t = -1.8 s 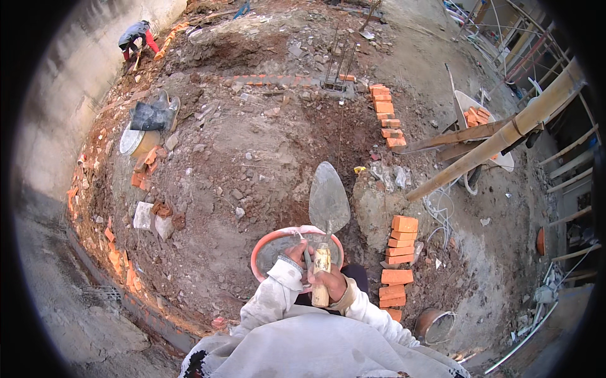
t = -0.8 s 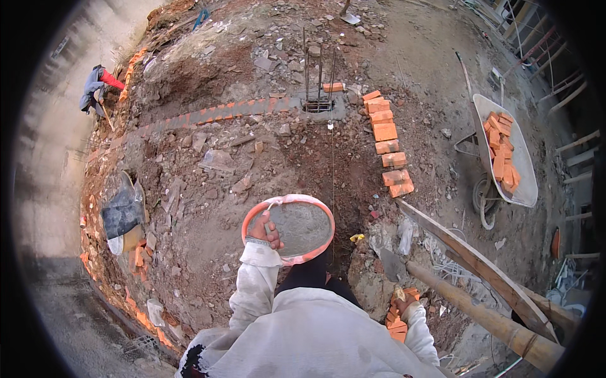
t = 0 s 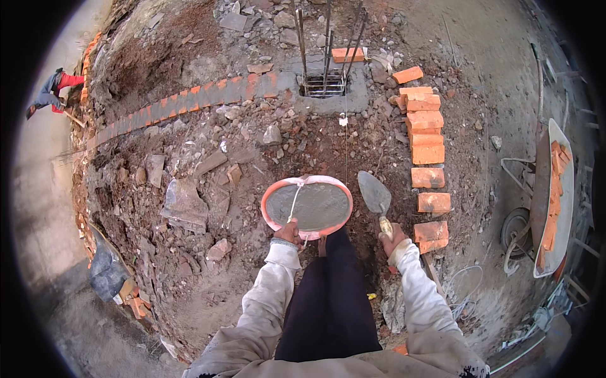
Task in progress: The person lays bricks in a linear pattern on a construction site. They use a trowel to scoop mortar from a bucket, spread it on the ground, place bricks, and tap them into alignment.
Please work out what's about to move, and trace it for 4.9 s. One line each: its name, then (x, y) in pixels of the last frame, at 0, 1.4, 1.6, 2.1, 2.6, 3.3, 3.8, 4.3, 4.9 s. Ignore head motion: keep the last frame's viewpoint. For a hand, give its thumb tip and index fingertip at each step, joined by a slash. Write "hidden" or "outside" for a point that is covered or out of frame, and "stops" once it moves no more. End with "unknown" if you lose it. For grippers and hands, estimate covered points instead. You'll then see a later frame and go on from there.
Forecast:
orange mortar bucket: (307, 207) (316, 191) (316, 193) (319, 192) (320, 193) (306, 191) (300, 231) (298, 243) (299, 233)
wooden-handled trowel: (378, 202) (334, 150) (363, 196) (339, 204) (339, 206) (353, 157) (343, 145) (334, 158) (343, 139)
left hand: (294, 218)/(292, 231) (292, 208)/(296, 217) (285, 204)/(288, 213) (284, 195)/(288, 199) (283, 196)/(287, 200) (313, 217)/(312, 226) (298, 278)/(295, 287) (292, 291)/(292, 298) (290, 283)/(289, 291)
right hand: (383, 235)/(391, 226) (342, 191)/(345, 176) (379, 221)/(381, 206) (344, 216)/(346, 204) (349, 222)/(348, 207) (381, 178)/(373, 160) (347, 164)/(353, 156) (339, 173)/(345, 168) (343, 153)/(349, 150)

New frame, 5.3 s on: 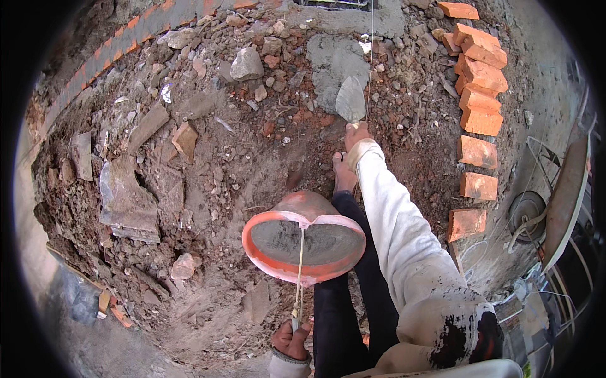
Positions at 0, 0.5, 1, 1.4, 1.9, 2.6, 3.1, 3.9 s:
orange mortar bucket: (304, 243) (303, 246) (315, 253) (308, 271) (314, 282) (317, 285) (321, 281) (307, 272)
wooden-handled trowel: (352, 106) (341, 133) (352, 145) (386, 259) (335, 261) (370, 286) (363, 148) (331, 129)
left hand: (306, 325)/(302, 336) (306, 328)/(305, 336) (310, 332)/(308, 338) (315, 320)/(317, 328) (335, 326)/(337, 332) (312, 328)/(320, 335) (311, 332)/(318, 339) (302, 342)/(307, 349)
right hand: (350, 125)/(360, 126) (348, 155)/(357, 145) (353, 167)/(363, 159) (408, 293)/(410, 276) (327, 284)/(332, 269) (393, 319)/(390, 297) (354, 180)/(368, 168) (324, 157)/(337, 155)

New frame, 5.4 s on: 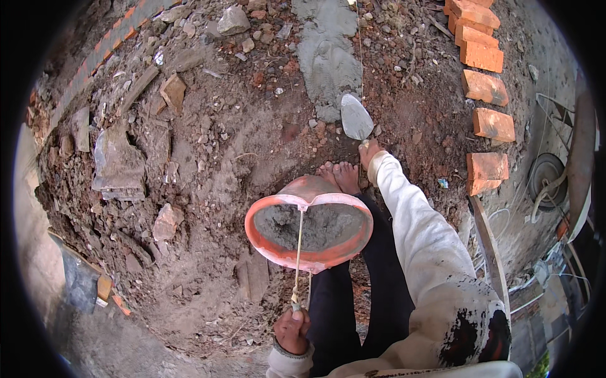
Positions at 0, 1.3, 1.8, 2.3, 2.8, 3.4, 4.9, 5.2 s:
orange mortar bucket: (309, 228) (301, 110) (327, 82) (410, 173) (536, 209) (530, 135) (541, 130) (542, 134)
wooden-handled trowel: (359, 124) (447, 220) (423, 235) (495, 212) hidden (584, 195) hidden hidden
left hand: (297, 312)/(303, 323) (262, 173)/(283, 205) (305, 103)/(308, 144) (438, 246)/(421, 263) (544, 311)/(548, 290) (508, 242)/(508, 216) (205, 240)/(209, 235) (195, 243)/(199, 242)
right hand: (360, 146)/(370, 145) (430, 272)/(443, 251) (410, 282)/(420, 267) (464, 265)/(461, 250) unknown

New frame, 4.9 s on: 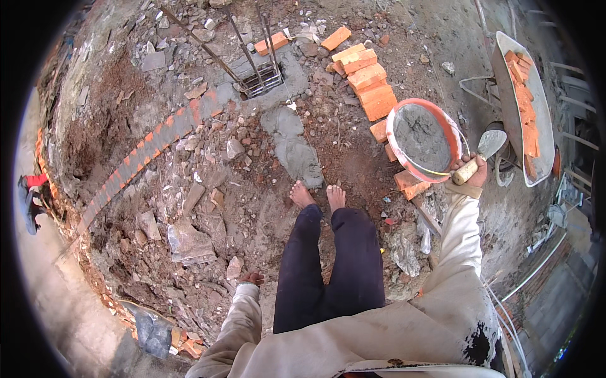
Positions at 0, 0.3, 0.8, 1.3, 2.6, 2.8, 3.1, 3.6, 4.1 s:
orange mortar bucket: (423, 140) (427, 141) (430, 120) (408, 113) (409, 118) (409, 118) (412, 116) (407, 109) (396, 110)
wooden-handled trowel: (486, 149) (488, 131) (502, 116) (474, 102) (478, 124) (489, 130) (481, 129) (462, 112) (445, 119)
orange clay brick: (359, 60) (359, 60) (359, 60) (359, 60) (358, 61) (359, 63) (351, 58) (274, 132) (279, 118)
left hand: (256, 273)/(257, 272) (251, 276)/(252, 276) (251, 273)/(252, 273) (262, 278)/(262, 278) (349, 68)/(338, 55) (348, 73)/(341, 60) (345, 73)/(335, 59) (260, 133)/(253, 133) (266, 118)/(263, 119)
right hand: (477, 157)/(470, 156) (476, 134)/(473, 137) (499, 122)/(494, 127) (466, 103)/(463, 108) (462, 151)/(465, 148) (466, 153)/(473, 149) (460, 157)/(475, 145) (448, 148)/(443, 143) (422, 157)/(429, 149)

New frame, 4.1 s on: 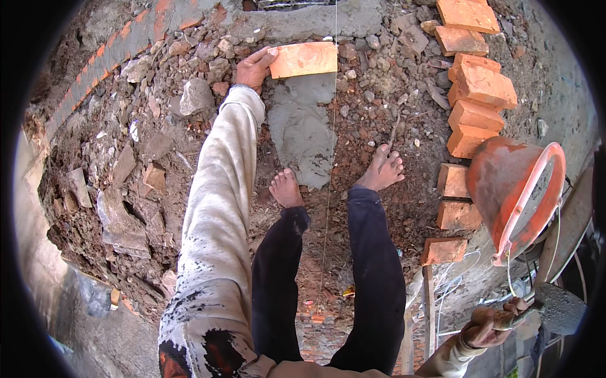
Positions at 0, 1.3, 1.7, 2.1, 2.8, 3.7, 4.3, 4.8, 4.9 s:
wooden-handled trowel: (551, 309) (329, 77) (311, 68) (305, 70) (312, 72) (307, 69) (325, 54) (335, 68) (347, 77)
left hand: (278, 51)/(275, 49) (275, 57)/(267, 50) (276, 58)/(270, 56) (273, 58)/(266, 62) (277, 61)/(267, 70) (279, 59)/(271, 69) (279, 59)/(269, 69) (289, 71)/(283, 40) (290, 75)/(288, 41)
right hand: (494, 316)/(508, 304) (324, 126)/(345, 117) (313, 116)/(332, 104) (312, 118)/(328, 109) (318, 116)/(334, 109) (316, 118)/(331, 110) (315, 109)/(331, 103) (333, 124)/(346, 121) (345, 133)/(357, 131)

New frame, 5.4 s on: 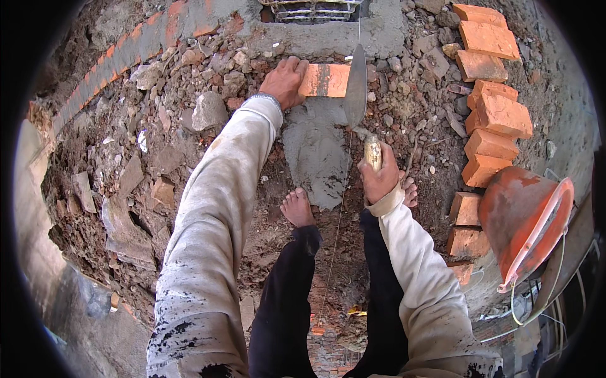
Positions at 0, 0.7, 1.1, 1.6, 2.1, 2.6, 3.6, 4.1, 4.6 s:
wooden-handled trowel: (358, 102) (438, 90) (396, 71) (387, 75) (346, 71) (355, 55) (361, 65) (296, 96) (312, 93)
left hand: (300, 94)/(305, 63) (300, 100)/(307, 62) (295, 96)/(295, 59) (295, 96)/(295, 61) (297, 95)/(295, 57) (302, 95)/(298, 58) (298, 97)/(293, 64) (290, 92)/(289, 63) (286, 95)/(281, 64)
right hand: (363, 161)/(374, 149) (388, 121)/(388, 112) (330, 56)/(341, 36) (311, 61)/(317, 50) (314, 74)/(317, 60) (317, 70)/(320, 56) (319, 87)/(319, 72) (297, 92)/(297, 76) (297, 95)/(301, 76)

